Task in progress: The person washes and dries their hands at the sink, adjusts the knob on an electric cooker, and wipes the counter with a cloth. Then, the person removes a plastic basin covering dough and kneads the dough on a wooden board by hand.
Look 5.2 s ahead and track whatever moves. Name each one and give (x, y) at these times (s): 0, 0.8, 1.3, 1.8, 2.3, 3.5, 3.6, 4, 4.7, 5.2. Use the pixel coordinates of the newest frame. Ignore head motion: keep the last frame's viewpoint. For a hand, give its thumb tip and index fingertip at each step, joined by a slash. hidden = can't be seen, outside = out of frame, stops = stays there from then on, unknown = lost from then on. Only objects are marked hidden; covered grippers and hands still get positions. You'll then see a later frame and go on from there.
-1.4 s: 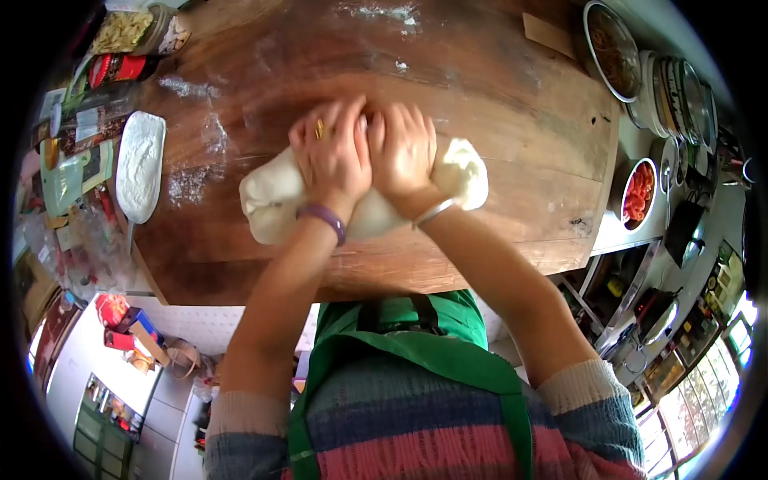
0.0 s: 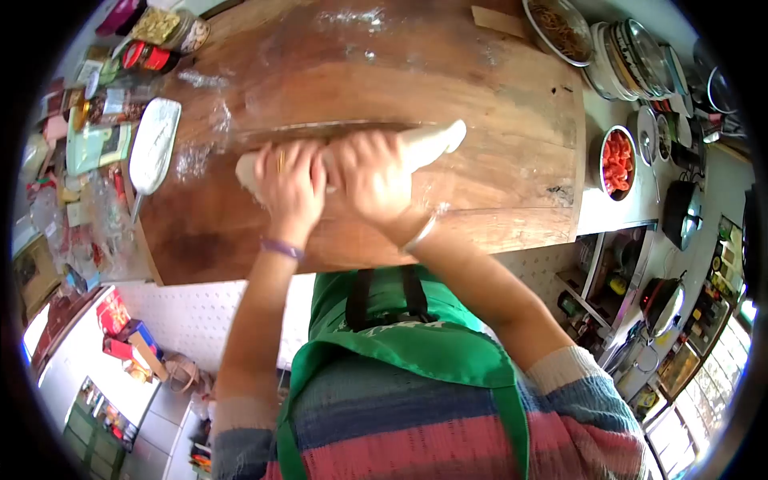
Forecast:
white dough: (350, 163) (325, 130) (309, 87) (313, 140) (327, 179) (363, 158) (343, 159) (294, 167) (335, 161) (326, 112)
left hand: (318, 156)/(318, 145) (290, 94)/(289, 121) (274, 48)/(278, 40) (252, 168)/(249, 136) (248, 171)/(238, 140) (345, 131)/(345, 108) (280, 146)/(265, 117) (243, 189)/(228, 180) (324, 109)/(318, 127) (307, 64)/(310, 47)
right hand: (335, 167)/(343, 152) (311, 100)/(318, 102) (296, 40)/(303, 49) (392, 132)/(372, 93) (382, 161)/(387, 138) (427, 160)/(445, 159) (416, 152)/(440, 150) (319, 193)/(303, 160) (336, 125)/(343, 114) (331, 54)/(335, 52)

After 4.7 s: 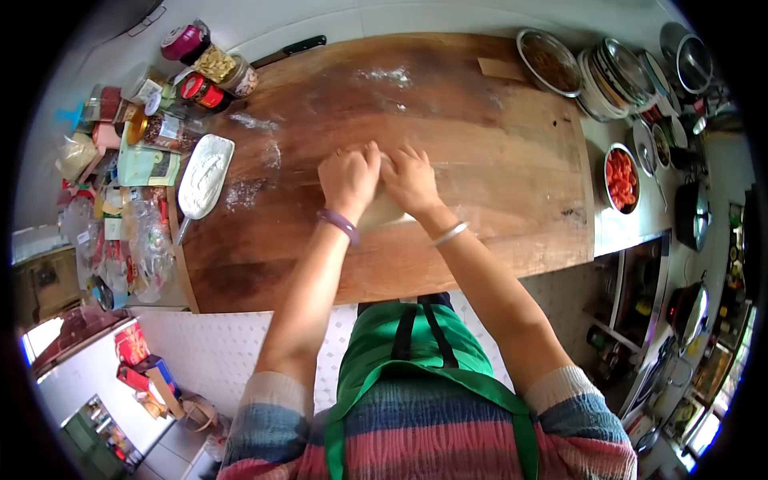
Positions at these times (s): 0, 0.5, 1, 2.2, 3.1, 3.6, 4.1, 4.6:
white dough: (380, 192) (370, 153) (381, 206) (344, 212) (363, 205) (367, 206) (361, 144) (356, 156)
left hand: (371, 148)/(365, 164) (353, 113)/(354, 99) (389, 211)/(378, 192) (372, 245)/(372, 232) (380, 252)/(378, 226) (381, 252)/(380, 225) (348, 115)/(347, 107) (355, 180)/(352, 161)
right hand: (381, 161)/(385, 154) (372, 105)/(374, 104) (388, 213)/(388, 182) (199, 188)/(194, 174) (326, 82)/(324, 76) (379, 91)/(371, 84) (362, 104)/(371, 106) (360, 178)/(361, 150)

